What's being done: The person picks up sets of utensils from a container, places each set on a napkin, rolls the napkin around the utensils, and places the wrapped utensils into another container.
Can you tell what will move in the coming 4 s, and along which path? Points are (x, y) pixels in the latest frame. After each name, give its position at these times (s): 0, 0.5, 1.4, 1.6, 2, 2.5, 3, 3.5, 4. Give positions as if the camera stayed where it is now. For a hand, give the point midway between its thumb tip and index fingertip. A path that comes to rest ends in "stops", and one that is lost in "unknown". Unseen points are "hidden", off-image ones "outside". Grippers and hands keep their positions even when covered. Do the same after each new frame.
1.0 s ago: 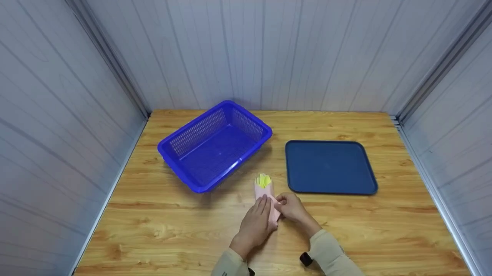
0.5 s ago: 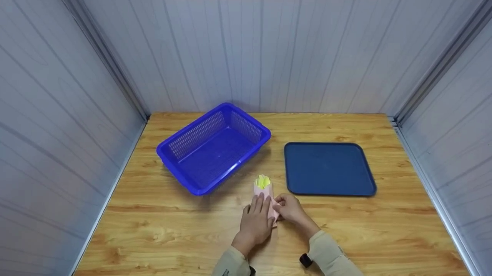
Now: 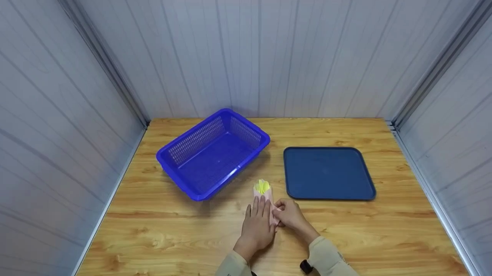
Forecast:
pink napkin roll with yellow utensils: (265, 205) (265, 204) (265, 206) (265, 206) (265, 206) (261, 205) (261, 202) (255, 196) (228, 164)
left hand: (269, 210) (269, 210) (266, 205) (260, 204) (259, 207) (258, 208) (260, 204) (255, 197) (227, 168)
right hand: (271, 209) (272, 209) (269, 213) (269, 213) (268, 208) (265, 207) (266, 203) (263, 195) (235, 164)

